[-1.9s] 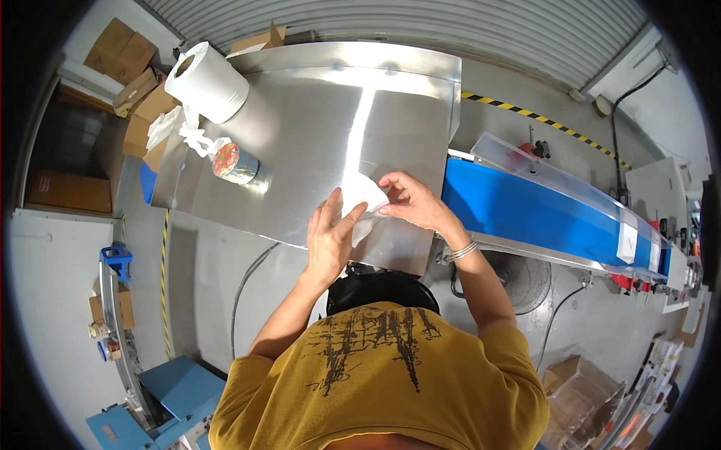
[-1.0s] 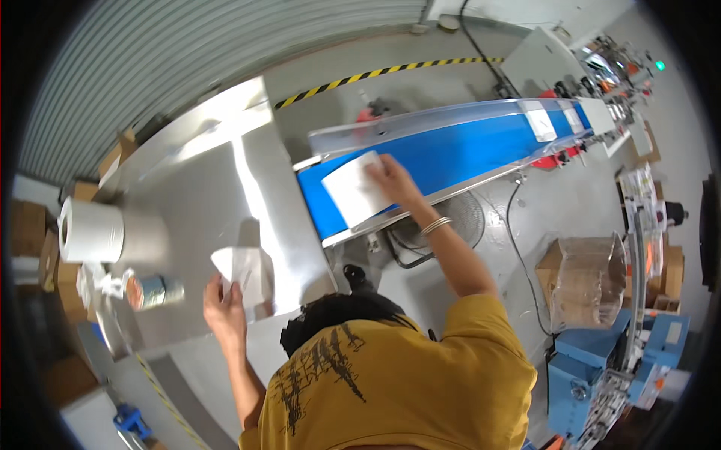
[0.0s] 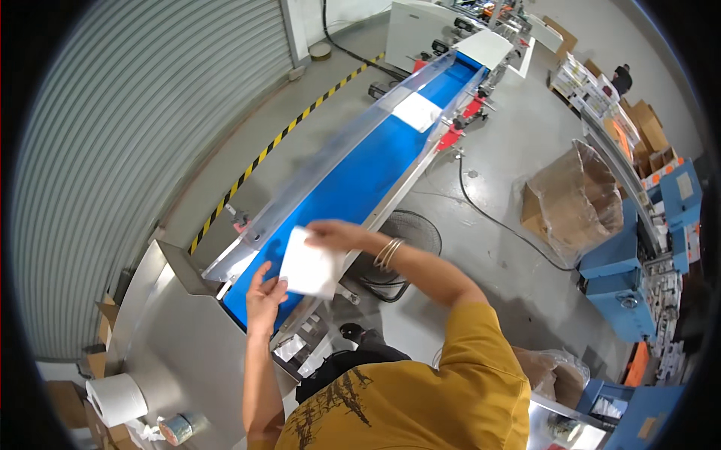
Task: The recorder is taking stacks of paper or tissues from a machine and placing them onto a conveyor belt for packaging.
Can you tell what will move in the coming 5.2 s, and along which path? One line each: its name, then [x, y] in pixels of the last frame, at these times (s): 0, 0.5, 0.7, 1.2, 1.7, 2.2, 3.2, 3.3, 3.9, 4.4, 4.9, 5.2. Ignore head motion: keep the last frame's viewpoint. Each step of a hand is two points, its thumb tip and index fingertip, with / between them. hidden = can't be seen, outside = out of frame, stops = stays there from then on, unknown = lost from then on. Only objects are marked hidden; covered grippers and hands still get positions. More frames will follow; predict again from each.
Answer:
white tissue bundle: [311, 262] [392, 141] [411, 133] hidden hidden hidden hidden hidden hidden hidden hidden hidden
left hand: [284, 282]/[269, 263] [284, 329]/[273, 313] [302, 339]/[300, 325] [388, 398]/[396, 387] outside [540, 449]/[555, 439] [574, 413]/[559, 396] [574, 418]/[563, 399] [575, 424]/[566, 402] stops
right hand: [306, 242]/[306, 240] [365, 154]/[377, 134] [361, 237]/[374, 218] [357, 406]/[362, 394] outside outside [557, 448]/[565, 443] [550, 449]/[563, 443] [570, 447]/[577, 441] [599, 426]/[598, 425] [598, 426]/[597, 425] [595, 425]/[592, 426]

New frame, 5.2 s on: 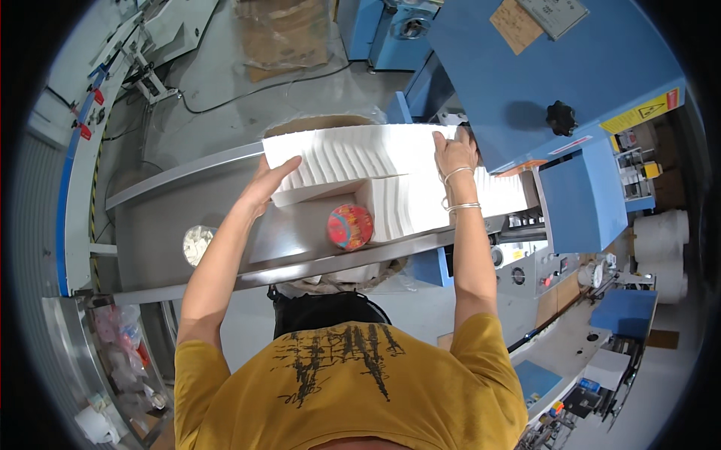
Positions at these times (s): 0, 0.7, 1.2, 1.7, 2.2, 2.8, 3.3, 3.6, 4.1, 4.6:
long stack of white tissues: [360, 155] [296, 161] [199, 198] [223, 205] [234, 205] [244, 207] [231, 211] [228, 210] [198, 213] [191, 228]
silver can with whitish top: [199, 245] [199, 245] [199, 245] [199, 245] [202, 249] [389, 139] [415, 147] stops
left hand: [299, 160]/[278, 149] [254, 162]/[241, 157] [151, 194]/[165, 190] [187, 190]/[194, 172] [190, 189]/[200, 171] [188, 196]/[192, 178] [190, 190]/[193, 175] [190, 186]/[199, 173] [172, 191]/[180, 176] [151, 223]/[159, 210]
right hand: [437, 135]/[447, 143] [369, 126]/[394, 135] [276, 158]/[304, 158] [289, 206]/[321, 190] [195, 265]/[220, 237] [379, 137]/[415, 118] [341, 188]/[360, 207] [322, 198]/[350, 207] [271, 208]/[310, 202] [293, 191]/[289, 196]

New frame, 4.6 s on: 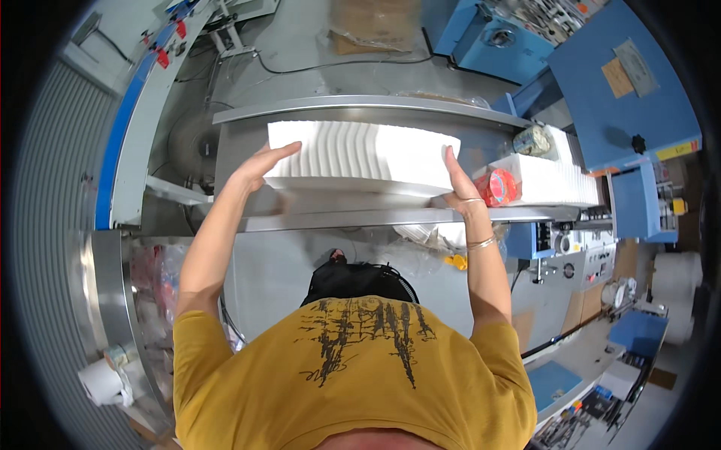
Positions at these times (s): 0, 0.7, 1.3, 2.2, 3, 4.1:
long stack of white tissues: [360, 156] [358, 137] [117, 259] [102, 298] [93, 293] [97, 298]
white tissue bundle: hidden hidden hidden hidden [57, 232] [105, 189]
left hand: [295, 144]/[283, 140] [311, 146]/[298, 140] [107, 294]/[115, 283] [96, 308]/[92, 322] [104, 254]/[96, 250] [106, 257]/[97, 257]
right hand: [450, 151]/[431, 157] [422, 144]/[420, 134] [119, 225]/[124, 207] [99, 242]/[109, 237] [106, 239]/[99, 243] [113, 177]/[118, 168]

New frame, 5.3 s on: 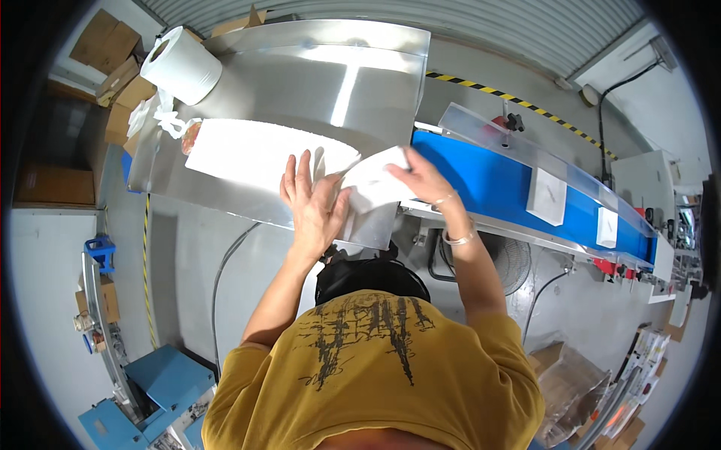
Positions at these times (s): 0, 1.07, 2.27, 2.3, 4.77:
long stack of white tissues: [268, 160] [264, 158] [255, 151] [255, 151] [249, 150]
white tissue bundle: [377, 180] [626, 234] [626, 234] [626, 234] hidden
white tissue bundle: hidden [438, 166] [564, 205] [564, 205] hidden
white tissue bundle: hidden hidden [310, 166] [311, 162] [629, 239]
left hand: [336, 192]/[339, 179] [327, 184]/[325, 165] [321, 186]/[322, 167] [321, 186]/[321, 166] [284, 175]/[282, 156]
right hand: [386, 172]/[389, 152] [456, 153]/[462, 159] [363, 174]/[366, 148] [358, 174]/[361, 149] [452, 156]/[462, 157]

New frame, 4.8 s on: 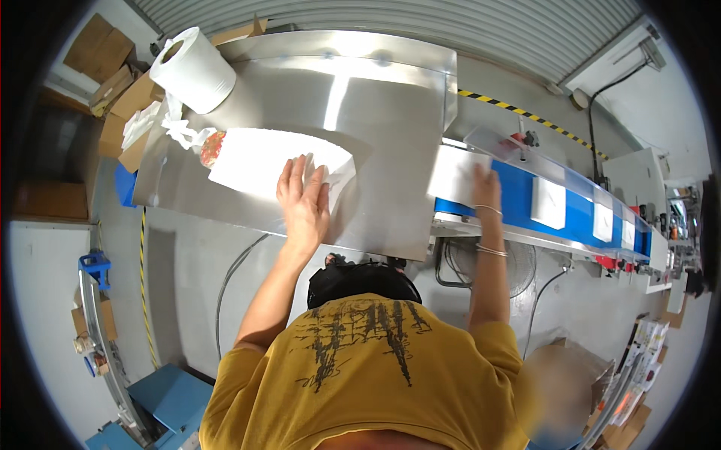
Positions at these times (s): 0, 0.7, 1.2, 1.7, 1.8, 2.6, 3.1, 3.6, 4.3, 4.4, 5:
long stack of white tissues: [282, 164] [275, 166] [269, 164] [270, 164] [271, 163] [265, 165] [258, 165] stops
white tissue bundle: [460, 174] [576, 205] [576, 205] [576, 205] [576, 205] [576, 205] hidden hidden hidden hidden hidden
white tissue bundle: hidden [417, 173] [588, 207] [588, 207] [588, 207] [588, 207] [588, 207] [588, 207] hidden hidden hidden
white tissue bundle: hidden hidden [314, 162] [462, 173] [593, 210] [593, 210] [593, 210] [593, 210] [593, 210] [593, 210] hidden
white tissue bundle: hidden hidden hidden hidden hidden [474, 177] [534, 188] stops
white tissue bundle: hidden hidden hidden hidden hidden hidden [361, 177] [546, 199] stops
white tissue bundle: hidden hidden hidden hidden hidden hidden hidden [243, 154] [469, 172] [568, 207] [568, 207]
white tissue bundle: hidden hidden hidden hidden hidden hidden hidden hidden hidden [220, 146] [455, 177]
left hand: [320, 190]/[319, 171] [312, 186]/[309, 164] [318, 190]/[322, 174] [305, 185]/[307, 166] [306, 186]/[309, 167] [295, 183]/[298, 166] [288, 181]/[283, 160] [289, 184]/[293, 170] [278, 180]/[281, 163] [281, 182]/[285, 165] [269, 177]/[270, 160]
right hand: [469, 168]/[476, 169] [435, 163]/[438, 165] [355, 183]/[356, 158] [484, 170]/[496, 169] [459, 166]/[472, 156] [474, 163]/[491, 162] [390, 168]/[396, 163] [365, 172]/[368, 146] [471, 162]/[491, 156] [374, 167]/[378, 141] [480, 166]/[490, 171]

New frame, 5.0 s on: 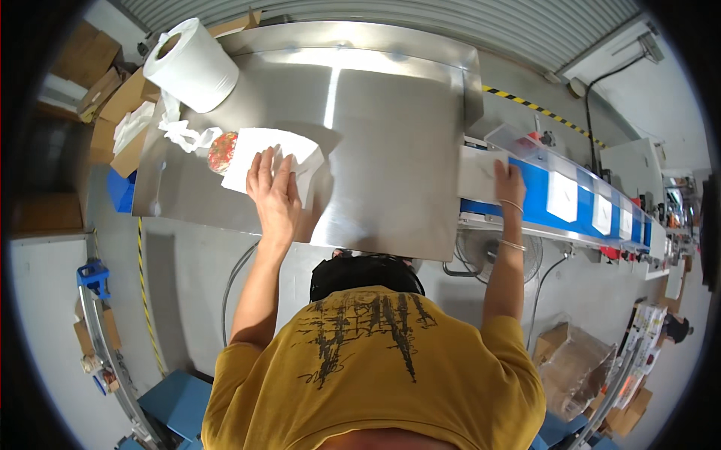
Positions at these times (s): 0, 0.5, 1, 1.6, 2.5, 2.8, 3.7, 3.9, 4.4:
long stack of white tissues: [272, 163] [270, 158] [271, 158] [266, 160] [258, 154] [302, 166] [374, 184] [381, 178] [399, 201]
white tissue bundle: [482, 177] [592, 220] [592, 220] [592, 220] [592, 220] [592, 220] hidden hidden hidden
white tissue bundle: hidden [320, 172] [503, 181] [614, 222] [614, 222] [614, 222] [614, 222] [614, 222] hidden
white tissue bundle: hidden hidden hidden [367, 179] [638, 233] stops
white tissue bundle: hidden hidden hidden hidden [311, 170] [488, 175] [624, 223] stops
white tissue bundle: hidden hidden hidden hidden hidden hidden [396, 193] [398, 195] [550, 193]
left hand: [290, 178]/[291, 159] [298, 180]/[301, 165] [280, 174]/[281, 156] [270, 172]/[266, 153] [268, 178]/[237, 148] [294, 180]/[273, 153] [373, 216]/[389, 196] [383, 212]/[390, 187] [383, 219]/[387, 196]
right hand: [497, 163]/[506, 167] [330, 170]/[327, 146] [509, 166]/[525, 167] [387, 151]/[391, 150] [334, 155]/[338, 147] [496, 166]/[500, 169] [404, 204]/[401, 178] [410, 197]/[408, 176] [562, 185]/[570, 187]

